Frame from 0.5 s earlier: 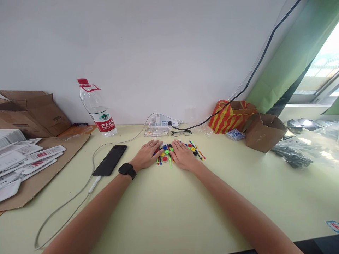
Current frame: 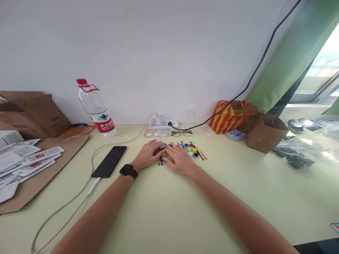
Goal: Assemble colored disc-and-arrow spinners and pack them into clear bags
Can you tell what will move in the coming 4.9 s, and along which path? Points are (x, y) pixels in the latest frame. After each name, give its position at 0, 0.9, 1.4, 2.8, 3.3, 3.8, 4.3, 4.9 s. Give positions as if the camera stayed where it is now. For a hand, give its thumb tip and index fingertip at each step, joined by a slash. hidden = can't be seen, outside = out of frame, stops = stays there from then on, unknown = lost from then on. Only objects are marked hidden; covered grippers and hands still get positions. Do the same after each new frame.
left hand: (164, 151)/(166, 144) (164, 152)/(167, 146) (163, 151)/(167, 144) (151, 139)/(155, 136) (149, 151)/(148, 154) (154, 156)/(153, 158) (170, 175)/(162, 181) (170, 175)/(161, 180)
right hand: (164, 159)/(164, 149) (168, 155)/(165, 147) (175, 150)/(174, 142) (196, 144)/(198, 139) (198, 144)/(198, 149) (199, 151)/(199, 154) (196, 157)/(196, 157) (199, 161)/(199, 158)

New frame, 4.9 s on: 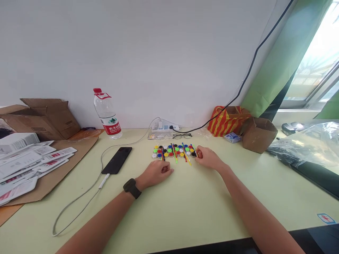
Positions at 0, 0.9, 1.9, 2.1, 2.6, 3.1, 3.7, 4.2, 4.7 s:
black spinner disc: (194, 155) (194, 155) (196, 153) (196, 152) (178, 171) (174, 169) (175, 167) stops
black spinner arrow: (195, 152) (194, 149) (196, 150) (196, 150) (178, 169) (180, 159) (172, 168) stops
left hand: (172, 170)/(165, 175) (173, 170)/(165, 175) (173, 171)/(166, 175) (173, 171)/(166, 175) (180, 179)/(174, 176) (176, 173)/(175, 169) (178, 172)/(179, 167) stops
right hand: (199, 159)/(198, 157) (199, 154)/(197, 155) (195, 155)/(196, 156) (195, 153)/(198, 155) (180, 177)/(185, 177) (183, 161)/(176, 159) (180, 169)/(173, 164) (180, 171)/(181, 173) (184, 172)/(183, 174)

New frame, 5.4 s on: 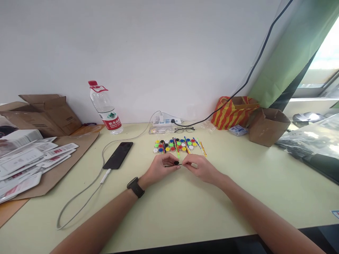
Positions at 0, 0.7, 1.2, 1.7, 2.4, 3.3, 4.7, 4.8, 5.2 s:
black spinner disc: (176, 163) (177, 162) (179, 159) (180, 162) (179, 158) (179, 160) (181, 164) (181, 164) (181, 172)
black spinner arrow: (173, 166) (176, 165) (180, 162) (181, 163) (181, 159) (181, 162) (182, 165) (183, 166) (182, 177)
left hand: (181, 168)/(178, 163) (181, 166)/(176, 164) (178, 163)/(177, 158) (179, 162)/(177, 160) (180, 161)/(177, 158) (180, 161)/(179, 158) (181, 166)/(178, 163) (182, 169)/(179, 166) (182, 165)/(181, 161)
right hand: (187, 165)/(184, 169) (186, 164)/(186, 166) (189, 155)/(186, 153) (193, 150)/(188, 153) (193, 148)/(186, 151) (191, 153)/(187, 149) (182, 165)/(181, 153) (182, 166)/(181, 152) (182, 170)/(178, 157)

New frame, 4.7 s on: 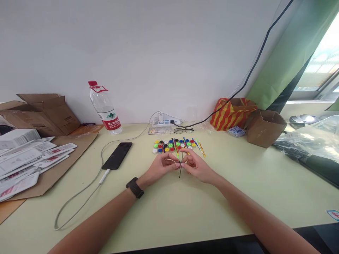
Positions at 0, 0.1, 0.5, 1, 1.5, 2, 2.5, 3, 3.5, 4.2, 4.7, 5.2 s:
black spinner disc: (180, 164) (180, 164) (180, 172) (183, 173) hidden hidden hidden (233, 161) stops
black spinner arrow: (181, 165) (182, 166) (181, 177) (187, 172) (185, 170) (206, 165) (221, 163) (236, 161) stops
left hand: (180, 166)/(177, 163) (181, 169)/(178, 166) (180, 165)/(180, 161) (180, 170)/(172, 174) (180, 169)/(174, 174) stops
right hand: (181, 165)/(180, 153) (181, 166)/(180, 153) (181, 170)/(177, 157) (185, 175)/(187, 174) (189, 173)/(192, 173) (211, 168)/(213, 166) (218, 151)/(214, 146) (200, 155)/(199, 155) (199, 156)/(199, 153) (205, 145)/(201, 145) (211, 139)/(208, 133) (201, 145)/(198, 141)

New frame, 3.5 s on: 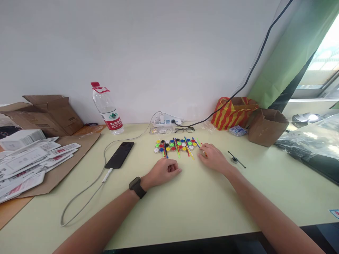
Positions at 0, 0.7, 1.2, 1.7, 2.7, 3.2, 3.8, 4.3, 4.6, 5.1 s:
white spinner disc: (191, 147) (191, 147) (191, 147) (191, 147) (191, 147) (191, 147) (194, 148) (194, 165) (181, 175) (177, 173)
white spinner arrow: hidden hidden hidden hidden (201, 146) (198, 147) (200, 148) (201, 160) (189, 170) (187, 170)
left hand: (181, 170)/(175, 175) (182, 171)/(176, 175) (182, 171)/(176, 175) (182, 171)/(175, 175) (181, 171)/(175, 174) (182, 171)/(175, 175) (181, 171)/(175, 175) (185, 176)/(181, 170) (187, 185)/(186, 170) (184, 181)/(182, 175)
right hand: (201, 155)/(200, 153) (207, 144)/(202, 144) (212, 138)/(209, 133) (202, 145)/(200, 141) (204, 144)/(202, 145) (202, 148)/(198, 150) (204, 149)/(201, 150) (205, 159)/(206, 162) (193, 170)/(192, 172) (191, 171)/(190, 173)

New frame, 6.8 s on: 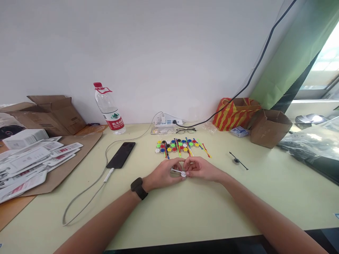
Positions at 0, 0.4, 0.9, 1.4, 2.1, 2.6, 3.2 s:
white spinner arrow: (179, 171) (180, 173) (184, 173) (182, 174) (186, 174) stops
left hand: (186, 179)/(188, 168) (187, 177)/(185, 175) (185, 177)/(185, 179) (187, 181)/(186, 175) (176, 160)/(172, 166) stops
right hand: (186, 176)/(186, 170) (188, 175)/(188, 171) (188, 175)/(186, 172) (188, 169)/(189, 169) (202, 146)/(204, 151) (209, 151)/(206, 150) (209, 152)/(207, 153)

